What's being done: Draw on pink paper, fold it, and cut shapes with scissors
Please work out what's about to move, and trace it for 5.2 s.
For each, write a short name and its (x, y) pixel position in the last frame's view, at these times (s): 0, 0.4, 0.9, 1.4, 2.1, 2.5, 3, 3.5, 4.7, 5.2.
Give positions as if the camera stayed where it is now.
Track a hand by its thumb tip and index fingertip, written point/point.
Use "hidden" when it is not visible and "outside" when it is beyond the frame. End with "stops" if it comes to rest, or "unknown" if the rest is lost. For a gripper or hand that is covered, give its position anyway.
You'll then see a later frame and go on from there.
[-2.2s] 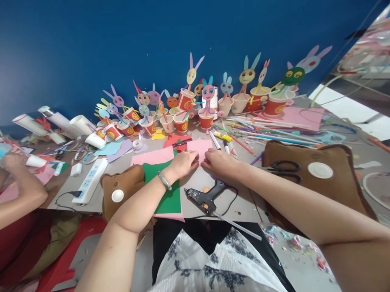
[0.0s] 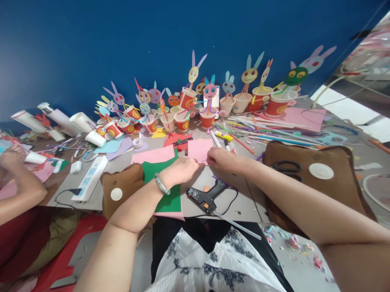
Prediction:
pink paper with drawn circles: (200, 149) (201, 151) (201, 150) (197, 140) (199, 153) (196, 163) (196, 166) (195, 164) (195, 165) (197, 168)
left hand: (196, 168)/(201, 168) (197, 160)/(197, 160) (194, 162)/(194, 163) (199, 145)/(193, 148) (195, 143)/(192, 135) (194, 142)/(192, 145) (197, 144)/(195, 149) unknown
right hand: (209, 161)/(209, 164) (212, 150)/(207, 148) (207, 147)/(207, 142) (208, 136)/(213, 136) (205, 151)/(207, 156) (210, 138)/(209, 151) (201, 152)/(211, 159) (202, 150)/(212, 157) (206, 143)/(200, 151) (204, 147)/(202, 156)

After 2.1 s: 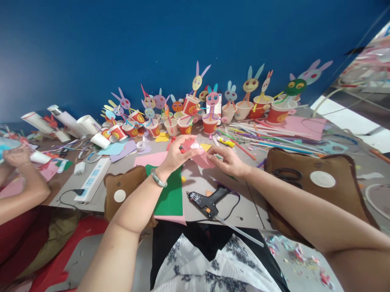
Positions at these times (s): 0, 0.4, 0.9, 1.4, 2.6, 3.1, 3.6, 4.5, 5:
pink paper with drawn circles: (202, 157) (199, 167) (198, 170) (198, 168) (198, 169) (200, 172) (198, 175) stops
left hand: (199, 148)/(195, 140) (198, 146)/(195, 150) (200, 148)/(198, 154) unknown
right hand: (208, 155)/(210, 161) (213, 144)/(212, 155) (204, 156)/(214, 164) (205, 155)/(215, 161) (209, 148)/(203, 155) (207, 152)/(205, 160) (205, 155)/(203, 163) (201, 158)/(214, 165) (205, 158)/(208, 166)

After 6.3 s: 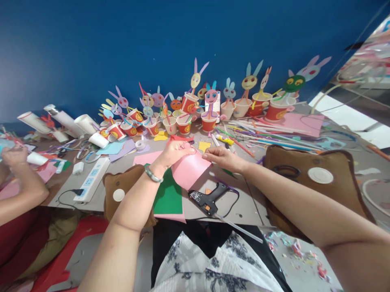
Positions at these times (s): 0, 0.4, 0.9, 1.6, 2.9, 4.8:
pink paper with drawn circles: (190, 169) (183, 156) (195, 166) (197, 185) (196, 182) (195, 169)
left hand: (197, 150)/(190, 153) (185, 138)/(182, 141) (199, 146)/(192, 152) (200, 164)/(197, 167) (197, 161)/(193, 163) unknown
right hand: (201, 155)/(212, 162) (203, 150)/(211, 159) (203, 150)/(208, 155) (199, 168)/(206, 170) (199, 164)/(206, 166) (202, 154)/(210, 158)

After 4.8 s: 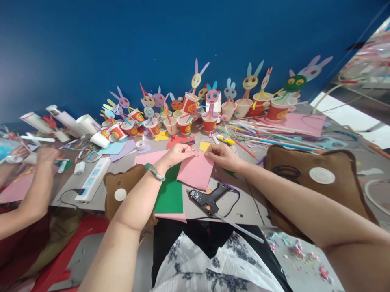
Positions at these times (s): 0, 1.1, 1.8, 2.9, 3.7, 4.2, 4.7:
pink paper with drawn circles: (196, 170) (195, 163) (196, 173) (190, 167) (185, 149) (191, 168) (196, 141)
right hand: (203, 155)/(211, 158) (204, 147)/(211, 160) (201, 156)/(204, 163) (208, 156)/(208, 162) (209, 147)/(208, 153) (204, 153)/(208, 159) (214, 139)/(216, 147)

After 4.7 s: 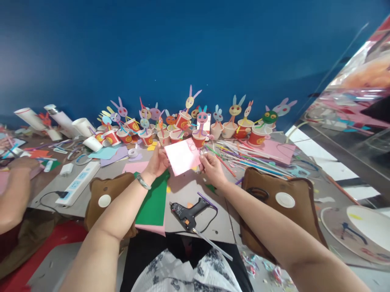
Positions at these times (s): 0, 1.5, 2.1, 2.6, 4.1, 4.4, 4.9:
pink paper with drawn circles: (183, 156) (167, 149) (170, 150) (175, 154) hidden (178, 155) (179, 154)
black-handled scissors: (254, 193) (254, 193) (248, 196) (219, 160) (201, 178) stops

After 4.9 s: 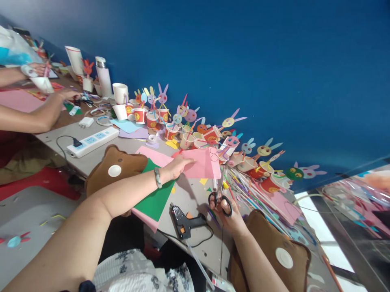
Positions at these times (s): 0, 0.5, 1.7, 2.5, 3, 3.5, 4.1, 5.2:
pink paper with drawn circles: (201, 163) (199, 163) (188, 179) (188, 180) (186, 180) (186, 180) (190, 179) (189, 185)
black-handled scissors: (219, 195) (213, 198) (212, 207) (214, 208) (216, 209) (215, 208) stops
left hand: (198, 159)/(195, 157) (200, 163)/(198, 146) (195, 179)/(191, 176) (194, 179)/(191, 176) (194, 179)/(191, 176) (194, 178)/(192, 174) (195, 183)/(194, 179) (197, 188)/(194, 182)
right hand: (223, 198)/(214, 201) (212, 205)/(208, 204) (221, 216)/(207, 216) (222, 214)/(212, 220) (223, 212)/(214, 219) (221, 211)/(214, 218) (222, 216)/(210, 221) (220, 213)/(211, 221)

